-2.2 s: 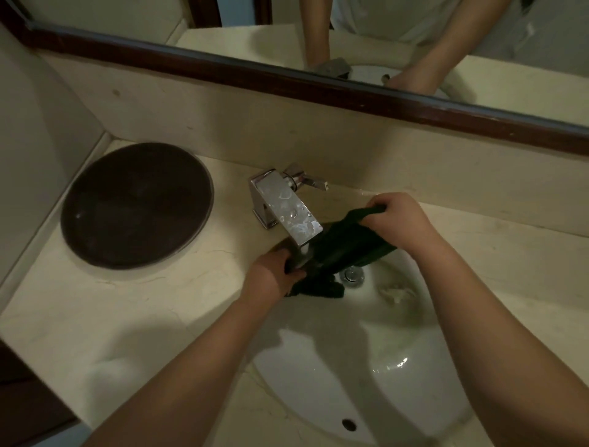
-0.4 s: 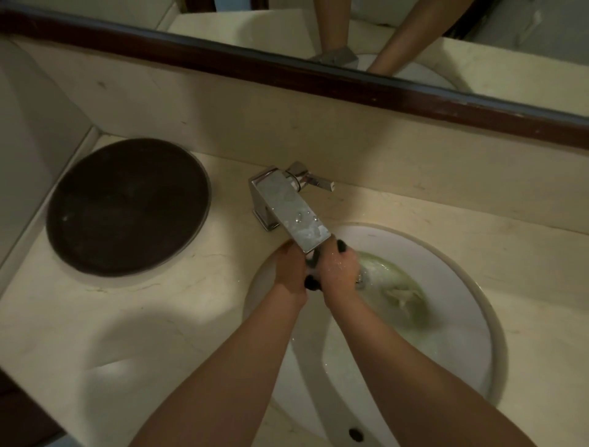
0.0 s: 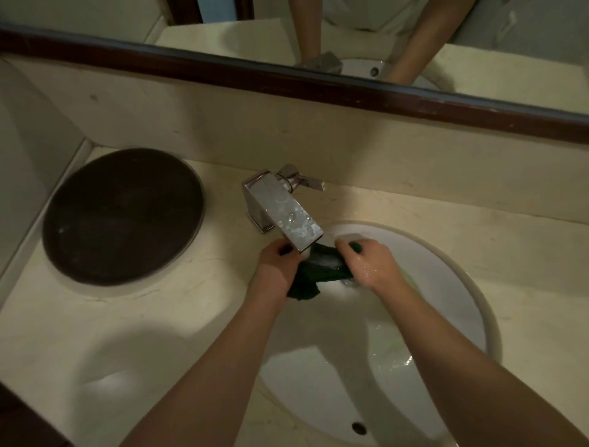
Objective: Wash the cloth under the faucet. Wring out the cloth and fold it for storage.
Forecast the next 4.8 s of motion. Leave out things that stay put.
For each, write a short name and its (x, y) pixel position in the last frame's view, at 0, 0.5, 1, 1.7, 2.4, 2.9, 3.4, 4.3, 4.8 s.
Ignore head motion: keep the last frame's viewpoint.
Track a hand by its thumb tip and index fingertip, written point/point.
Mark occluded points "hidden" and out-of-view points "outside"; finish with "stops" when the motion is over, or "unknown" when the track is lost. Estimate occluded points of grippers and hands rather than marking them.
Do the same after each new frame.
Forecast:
dark green cloth: (320, 267) (302, 271) (306, 255) (313, 269) (345, 293) (399, 327) (455, 268) (454, 263) (440, 266)
left hand: (306, 245)/(302, 242) (295, 251)/(300, 245) (305, 242)/(310, 247) (306, 225)/(313, 233) (351, 264)/(347, 261) (405, 347)/(396, 280) (424, 295)/(426, 266) (445, 304)/(442, 254) (433, 314)/(442, 290)
right hand: (337, 239)/(342, 261) (304, 252)/(301, 250) (312, 243)/(304, 259) (321, 176)/(311, 185) (336, 329)/(345, 275) (404, 324)/(390, 304) (464, 293)/(468, 289) (463, 257)/(453, 219) (447, 297)/(421, 246)

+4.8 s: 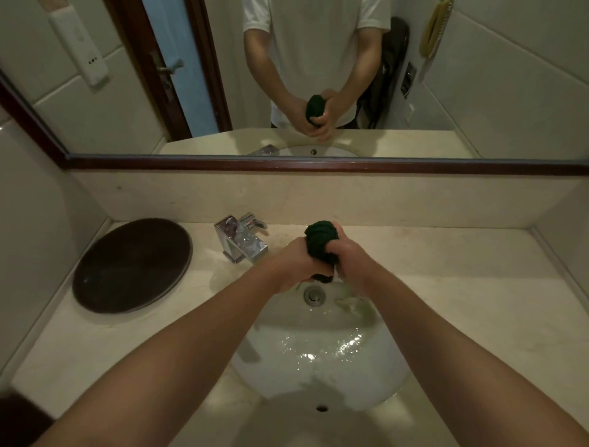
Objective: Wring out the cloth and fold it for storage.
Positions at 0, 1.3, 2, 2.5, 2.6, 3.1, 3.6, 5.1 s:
dark green cloth: (321, 242) hidden (319, 243) (347, 266) (347, 262) hidden hidden (291, 263)
left hand: (328, 275)/(333, 261) (304, 268)/(304, 269) (307, 272)/(312, 236) (328, 237)/(349, 219) (322, 235)/(335, 222) (304, 232)/(299, 231) (298, 237)/(293, 231) (278, 243)/(280, 232)
right hand: (320, 253)/(307, 232) (326, 271)/(324, 273) (325, 265)/(329, 261) (314, 285)/(326, 272) (315, 278)/(327, 264) (305, 252)/(314, 251) (314, 240)/(310, 240) (331, 259)/(329, 278)

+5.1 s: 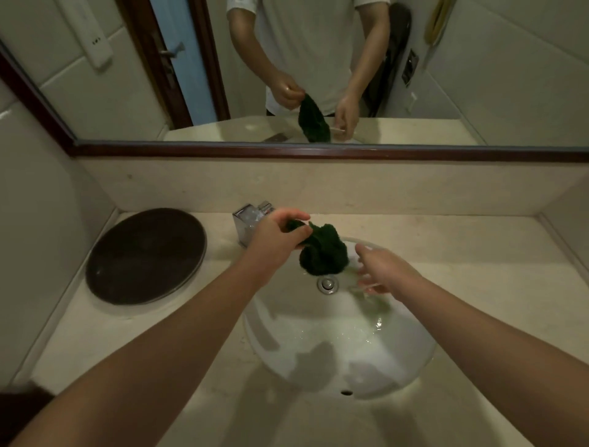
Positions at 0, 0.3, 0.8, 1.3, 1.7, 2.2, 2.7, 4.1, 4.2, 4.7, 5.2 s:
dark green cloth: (322, 250) (290, 274) (301, 287) (312, 243) (288, 268) (138, 253) (143, 387) (136, 354) (141, 361) (178, 347) (174, 347)
left hand: (308, 230)/(310, 219) (300, 241)/(317, 219) (264, 224)/(273, 219) (305, 207)/(295, 208) (267, 168)/(274, 179) outside/(21, 189) (44, 409)/(77, 390) (6, 384)/(4, 379) (8, 366)/(10, 361) (226, 336)/(219, 341) (234, 340)/(230, 348)
right hand: (356, 246)/(353, 265) (308, 239)/(303, 238) (299, 227)/(306, 251) (325, 147)/(309, 159) (279, 184)/(272, 192) (212, 185)/(209, 191) (203, 351)/(201, 360) (222, 280)/(214, 284) (215, 268)/(209, 271) (229, 287)/(244, 283) (217, 279)/(223, 278)

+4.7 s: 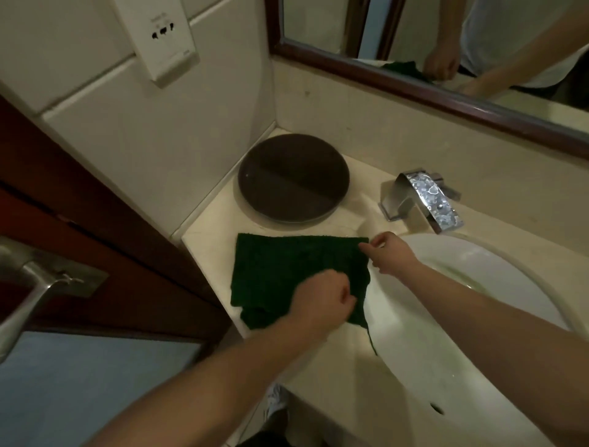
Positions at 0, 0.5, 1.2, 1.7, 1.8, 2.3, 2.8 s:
dark green cloth: (293, 274) (298, 275) (266, 281) (270, 265) (273, 262) (307, 218) (312, 183)
left hand: (355, 293)/(347, 293) (354, 298)/(351, 304) (239, 284)/(217, 278) (244, 261)/(242, 245) (237, 253)/(238, 230) (266, 211)/(282, 200) (294, 169)/(287, 177)
right hand: (360, 245)/(373, 248) (357, 232)/(361, 233) (281, 255)/(302, 256) (286, 251)/(294, 246) (294, 240)/(305, 216) (328, 200)/(324, 179) (324, 155)/(334, 157)

